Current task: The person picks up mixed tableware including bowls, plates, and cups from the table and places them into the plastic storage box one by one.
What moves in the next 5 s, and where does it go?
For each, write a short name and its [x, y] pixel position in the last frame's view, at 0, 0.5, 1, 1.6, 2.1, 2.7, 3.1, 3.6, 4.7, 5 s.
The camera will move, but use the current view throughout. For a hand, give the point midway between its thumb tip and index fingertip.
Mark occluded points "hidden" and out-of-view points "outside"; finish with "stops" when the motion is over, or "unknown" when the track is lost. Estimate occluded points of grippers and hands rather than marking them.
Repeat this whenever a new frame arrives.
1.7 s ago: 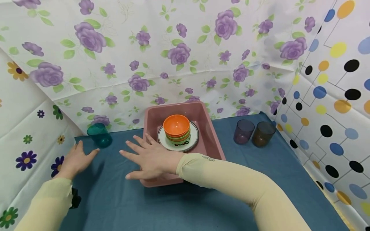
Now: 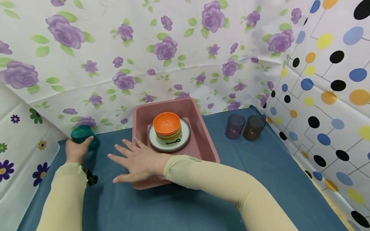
teal translucent cup: [84, 137] [88, 138] [95, 144] [111, 159] [113, 164] [112, 164] [112, 164] [107, 157] [152, 148] [166, 148]
left hand: [82, 137] [84, 138] [90, 144] [105, 159] [109, 163] [116, 164] [116, 164] [111, 156] [154, 152] [166, 154]
right hand: [111, 167] [115, 165] [118, 167] [124, 168] unknown

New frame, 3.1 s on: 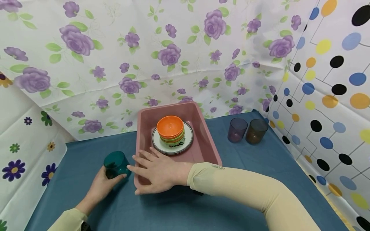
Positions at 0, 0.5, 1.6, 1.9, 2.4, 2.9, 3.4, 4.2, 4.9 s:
teal translucent cup: [117, 165] [113, 159] [153, 150] [165, 151] [167, 151] [167, 151] [167, 153] [161, 156] [151, 166]
left hand: [120, 166] [116, 158] [158, 153] [169, 155] [172, 155] [172, 155] [171, 156] [147, 167] unknown
right hand: [131, 178] [137, 171] [184, 151] [192, 150] [183, 147] [171, 151] [168, 152] [161, 155] [153, 165]

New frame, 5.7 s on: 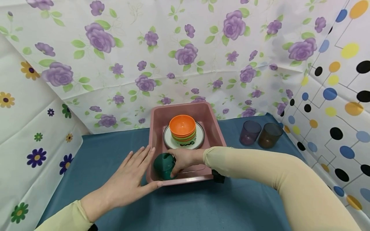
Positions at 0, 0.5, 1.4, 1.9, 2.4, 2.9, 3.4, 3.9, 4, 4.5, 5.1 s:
right hand: [165, 166] [169, 169] [182, 154] [200, 158] [211, 153] [238, 141] [268, 128] [273, 133] [273, 133] [267, 135] [266, 136]

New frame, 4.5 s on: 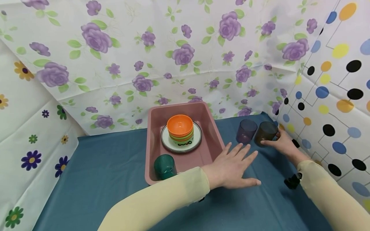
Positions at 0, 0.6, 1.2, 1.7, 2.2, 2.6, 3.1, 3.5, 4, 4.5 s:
brown translucent cup: [267, 133] [266, 133] [266, 133] [267, 133] [272, 128] [274, 124] [263, 121] [244, 128] [213, 144] [191, 153]
right hand: [263, 133] [262, 134] [258, 136] [260, 135] [263, 131] [264, 126] [252, 123] [232, 132] [204, 148] [186, 157]

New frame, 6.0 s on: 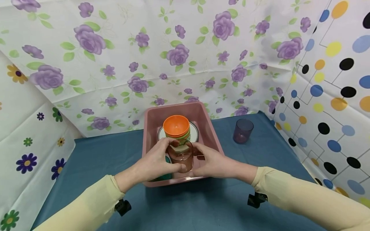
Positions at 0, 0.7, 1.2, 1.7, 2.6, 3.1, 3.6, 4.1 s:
brown translucent cup: [182, 156] [183, 153] [185, 160] [186, 163] stops

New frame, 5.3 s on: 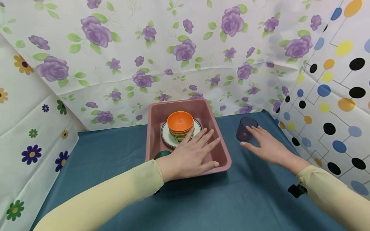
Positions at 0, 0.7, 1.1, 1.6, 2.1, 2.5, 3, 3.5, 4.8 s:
purple translucent cup: [246, 129] [246, 129] [246, 129] [247, 128] [247, 128] [247, 128] [247, 128] [249, 126] [229, 130]
left hand: [216, 150] [231, 148] [237, 144] unknown
right hand: [241, 135] [251, 133] [249, 131] [245, 130] [244, 129] [243, 130] [242, 130] [244, 128] [221, 134]

